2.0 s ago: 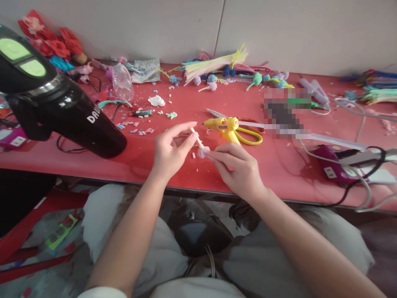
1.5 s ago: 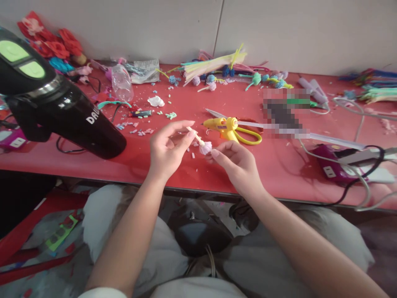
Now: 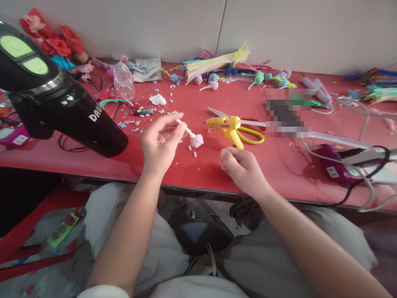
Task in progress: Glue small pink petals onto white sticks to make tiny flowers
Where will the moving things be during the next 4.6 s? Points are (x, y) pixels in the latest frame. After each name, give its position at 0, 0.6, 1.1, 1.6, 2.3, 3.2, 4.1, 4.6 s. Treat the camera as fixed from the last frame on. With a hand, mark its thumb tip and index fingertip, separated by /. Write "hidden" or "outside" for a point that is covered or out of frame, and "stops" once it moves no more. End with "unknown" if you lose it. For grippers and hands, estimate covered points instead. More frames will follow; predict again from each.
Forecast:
small pink flower on white stick: (193, 137) (185, 133) (184, 134) (186, 136) (184, 140) (186, 142) (175, 133) (177, 134)
yellow hot glue gun: (229, 126) (229, 126) (228, 126) (228, 127) (232, 138) (225, 145) (232, 134) (229, 127)
left hand: (190, 125)/(183, 117) (177, 119)/(172, 112) (176, 120)/(171, 113) (181, 122)/(177, 116) (179, 125)/(178, 117) (181, 126)/(181, 118) (168, 117)/(166, 110) (170, 119)/(168, 111)
right hand: (219, 150)/(228, 168) (214, 159)/(213, 164) (243, 150)/(243, 158) (238, 137)/(253, 147) (217, 146)/(222, 155) (212, 151)/(222, 164) (218, 141)/(222, 145) (230, 148)/(250, 151)

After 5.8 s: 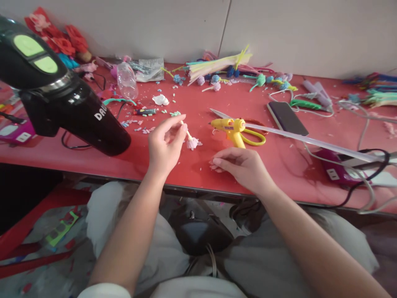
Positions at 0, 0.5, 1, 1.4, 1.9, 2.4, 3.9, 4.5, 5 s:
small pink flower on white stick: (190, 140) (190, 139) (190, 139) (190, 139) (191, 140) (197, 144) (199, 146) (207, 156) (207, 156)
tiny pink petal: (212, 163) (213, 159) (213, 158) (213, 160) (212, 160) (215, 157) (215, 158) (213, 155) (210, 157)
left hand: (188, 124)/(188, 118) (188, 124)/(187, 118) (189, 124)/(187, 118) (188, 124)/(187, 117) (190, 125)/(189, 118) (195, 130)/(196, 123) (199, 131)/(198, 124) (209, 142)/(210, 135) (208, 141)/(209, 134)
right hand: (212, 159)/(213, 160) (214, 158)/(213, 154) (214, 157)/(214, 157) (213, 160)/(215, 161) (215, 159)/(217, 160) (215, 157)/(217, 157) (215, 159)/(217, 163) (220, 155)/(215, 157) (218, 159)/(210, 161)

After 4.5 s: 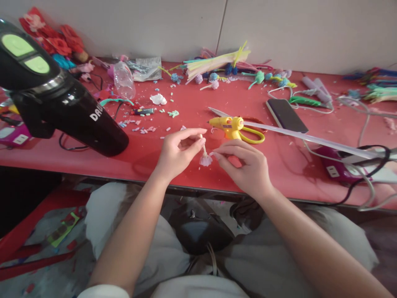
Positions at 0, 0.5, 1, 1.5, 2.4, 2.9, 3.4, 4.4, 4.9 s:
small pink flower on white stick: (205, 156) (205, 155) (204, 153) (202, 148) (207, 148) (207, 149) (208, 151) (196, 145) (198, 146)
left hand: (206, 141)/(208, 134) (206, 140)/(206, 133) (204, 138)/(204, 131) (200, 134)/(198, 127) (205, 134)/(202, 127) (207, 136)/(203, 128) (208, 138)/(206, 130) (194, 131)/(194, 124) (196, 133)/(194, 124)
right hand: (219, 154)/(213, 156) (216, 158)/(208, 160) (216, 160)/(207, 161) (218, 157)/(208, 158) (211, 156)/(218, 154) (212, 154)/(214, 155) (209, 156)/(214, 156) (246, 139)/(256, 154) (223, 139)/(235, 144)

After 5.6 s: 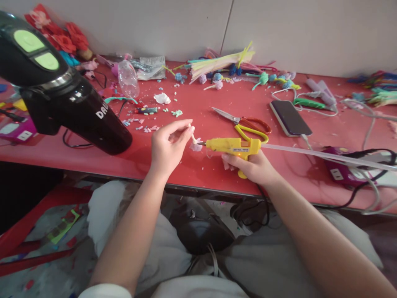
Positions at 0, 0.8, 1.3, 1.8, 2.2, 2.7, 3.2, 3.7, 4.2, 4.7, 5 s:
small pink flower on white stick: (195, 143) (196, 144) (195, 143) (179, 134) (170, 133) (170, 134) (166, 139) (173, 140) (186, 144) (199, 148) (203, 150)
yellow hot glue gun: (236, 148) (235, 147) (236, 147) (246, 130) (234, 125) stops
left hand: (194, 128)/(193, 122) (195, 129)/(194, 122) (194, 128)/(193, 121) (174, 117)/(171, 109) (162, 114)/(158, 105) (161, 114)/(155, 102) (161, 117)/(156, 105) (168, 118)/(165, 108) (185, 122)/(183, 115) (203, 130)/(200, 124) (207, 132)/(205, 126)
right hand: (221, 155)/(228, 164) (221, 155)/(230, 165) (221, 155)/(228, 163) (231, 141)/(233, 139) (226, 141)/(236, 137) (208, 152)/(203, 153) (187, 126)/(186, 126) (187, 124)/(183, 128) (217, 152)/(213, 153) (220, 155)/(222, 158) (222, 152)/(216, 151)

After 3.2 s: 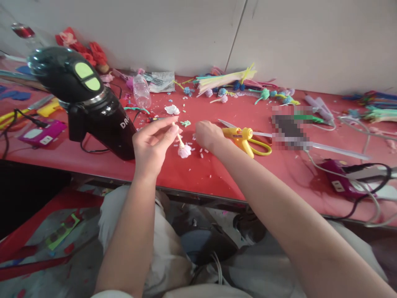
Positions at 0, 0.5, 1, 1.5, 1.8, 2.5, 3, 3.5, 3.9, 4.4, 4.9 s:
small pink flower on white stick: (182, 147) (188, 148) (199, 153) (210, 157) (214, 158) (215, 159) (215, 160) (221, 166) (226, 168) (223, 166) (222, 166)
tiny pink petal: hidden hidden (223, 158) (227, 163) (228, 157) (229, 160) (229, 161) (233, 157) (231, 154) (228, 151) (227, 151)
left hand: (179, 128)/(176, 118) (185, 129)/(183, 120) (200, 133)/(197, 126) (215, 140)/(212, 135) (218, 142)/(216, 137) (219, 144)/(217, 138) (220, 145)/(217, 139) (229, 152)/(227, 145) (231, 156)/(232, 150) (230, 151)/(228, 145) (230, 151)/(227, 145)
right hand: (196, 135)/(195, 135) (197, 133)/(193, 137) (225, 160)/(222, 161) (228, 163)/(230, 166) (231, 160)/(225, 159) (229, 160)/(228, 165) (228, 160)/(230, 167) (232, 153)/(240, 167) (233, 151)/(238, 166) (240, 156)/(240, 160) (244, 155)/(246, 166)

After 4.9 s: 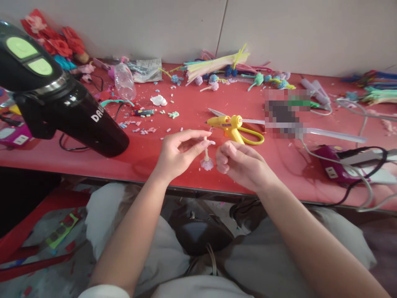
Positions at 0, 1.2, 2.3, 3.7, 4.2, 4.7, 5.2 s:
small pink flower on white stick: (207, 160) (209, 162) (206, 158) (205, 157) (205, 156) (206, 149) (211, 151)
tiny pink petal: (212, 142) (214, 146) (215, 152) (209, 159) (209, 159) hidden hidden
left hand: (214, 142)/(212, 136) (216, 146)/(215, 140) (211, 141)/(209, 134) (210, 140)/(208, 134) (210, 138)/(207, 134) (207, 135)/(203, 130) (212, 140)/(209, 131)
right hand: (227, 146)/(232, 158) (219, 150)/(215, 150) (222, 154)/(219, 158) (217, 162)/(209, 166) (217, 163)/(209, 166) (220, 156)/(214, 154) (212, 155)/(215, 153)

